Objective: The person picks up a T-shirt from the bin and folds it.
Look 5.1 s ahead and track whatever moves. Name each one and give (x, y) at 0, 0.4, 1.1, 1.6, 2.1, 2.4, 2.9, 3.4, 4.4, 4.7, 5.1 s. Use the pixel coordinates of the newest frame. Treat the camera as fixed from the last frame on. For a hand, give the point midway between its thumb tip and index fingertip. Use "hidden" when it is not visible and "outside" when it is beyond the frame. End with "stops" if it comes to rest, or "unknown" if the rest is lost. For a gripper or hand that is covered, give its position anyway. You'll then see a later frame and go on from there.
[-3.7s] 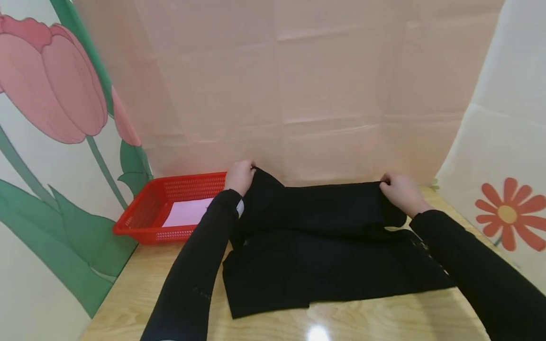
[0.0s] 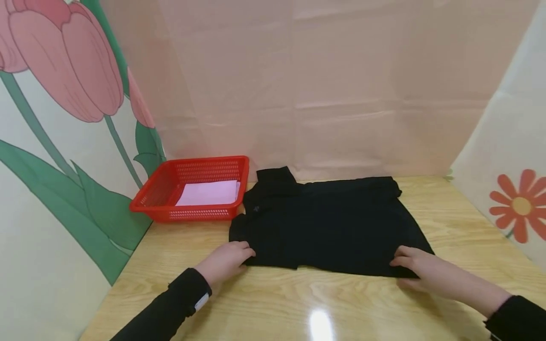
black T-shirt: (328, 225) (327, 221) (325, 214) (325, 214) (326, 214) (327, 215) (330, 232) (331, 244) (333, 229) stops
left hand: (265, 264) (267, 250) (278, 219) (287, 251) (283, 234) (282, 234) (290, 276) (291, 306) (289, 204) (291, 201) (292, 208)
right hand: (406, 276) (409, 254) (395, 216) (398, 221) (405, 224) (411, 233) (428, 264) (438, 281) (406, 223) (401, 219) (398, 222)

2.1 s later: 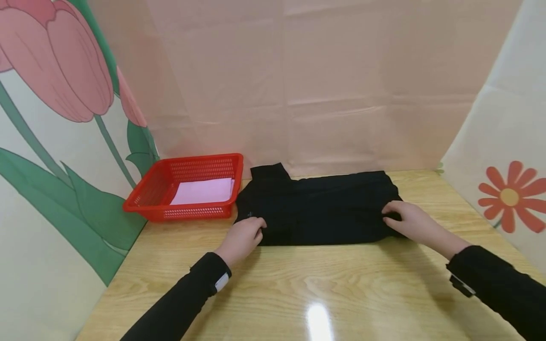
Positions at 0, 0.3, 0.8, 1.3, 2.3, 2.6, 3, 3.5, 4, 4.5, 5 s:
black T-shirt: (320, 210) (320, 211) (324, 227) (324, 239) (327, 225) (327, 224) (327, 223) (329, 223) (329, 224) (326, 230) (325, 245)
left hand: (278, 231) (276, 231) (284, 272) (285, 300) (282, 201) (285, 198) (287, 205) (291, 220) (286, 237) (281, 246) (276, 262)
right hand: (397, 218) (402, 227) (419, 256) (428, 273) (398, 217) (393, 213) (390, 216) (410, 215) (398, 214) (386, 234) (387, 249)

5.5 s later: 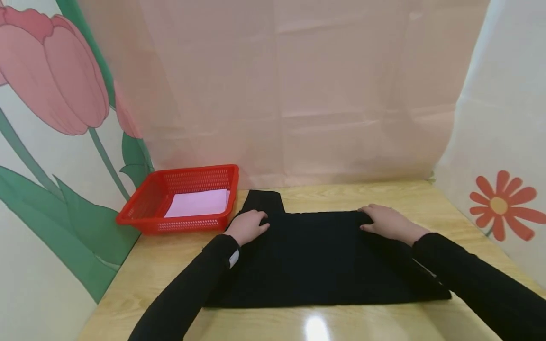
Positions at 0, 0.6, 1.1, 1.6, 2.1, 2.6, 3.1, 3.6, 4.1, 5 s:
left hand: (282, 224) (288, 198) (283, 200) (284, 195) (284, 180) (286, 196) (283, 235) (286, 274) (283, 271) (287, 263)
right hand: (373, 220) (372, 209) (374, 212) (378, 213) (385, 204) (390, 210) (399, 232) (405, 235) (410, 232) (377, 253)

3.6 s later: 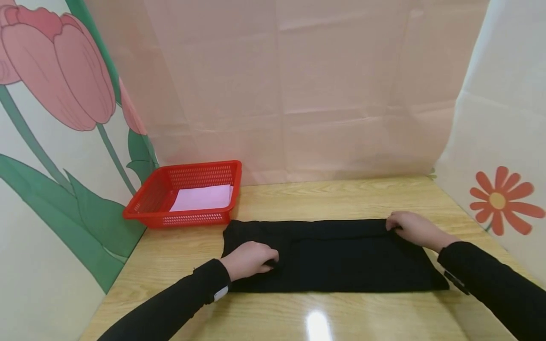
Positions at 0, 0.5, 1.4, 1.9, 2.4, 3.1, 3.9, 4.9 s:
black T-shirt: (327, 256) (326, 255) (326, 256) (316, 254) (310, 248) (311, 245) (307, 243) (302, 236)
left hand: (287, 268) (285, 264) (289, 257) (294, 230) (307, 220) (310, 246) (301, 236) (301, 227)
right hand: (405, 230) (410, 228) (377, 248) (350, 252) (338, 249) (333, 227) (330, 236) (325, 228)

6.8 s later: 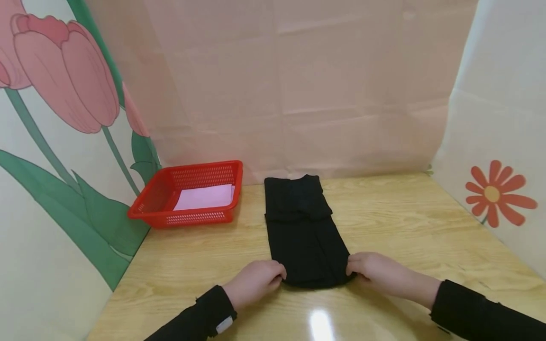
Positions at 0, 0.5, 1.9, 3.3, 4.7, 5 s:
left hand: (297, 282) (294, 264) (294, 249) (291, 207) (289, 260) (286, 246)
right hand: (367, 276) (368, 251) (393, 236) (340, 204) (360, 258) (361, 238)

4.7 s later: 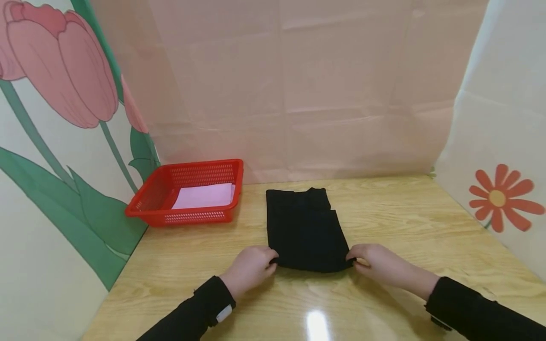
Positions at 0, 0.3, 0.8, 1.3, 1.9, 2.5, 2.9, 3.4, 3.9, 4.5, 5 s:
black T-shirt: (305, 231) (304, 227) (316, 254) (312, 253) (311, 258) (309, 258) (309, 258) (307, 255) (304, 246) (303, 233) (302, 228)
left hand: (291, 263) (288, 248) (285, 237) (283, 226) (283, 237) (309, 259) (308, 262) (305, 257) unknown
right hand: (363, 262) (365, 241) (370, 220) (346, 212) (343, 225) (339, 244) (341, 250) (339, 251) (337, 242) (335, 231) (334, 226)

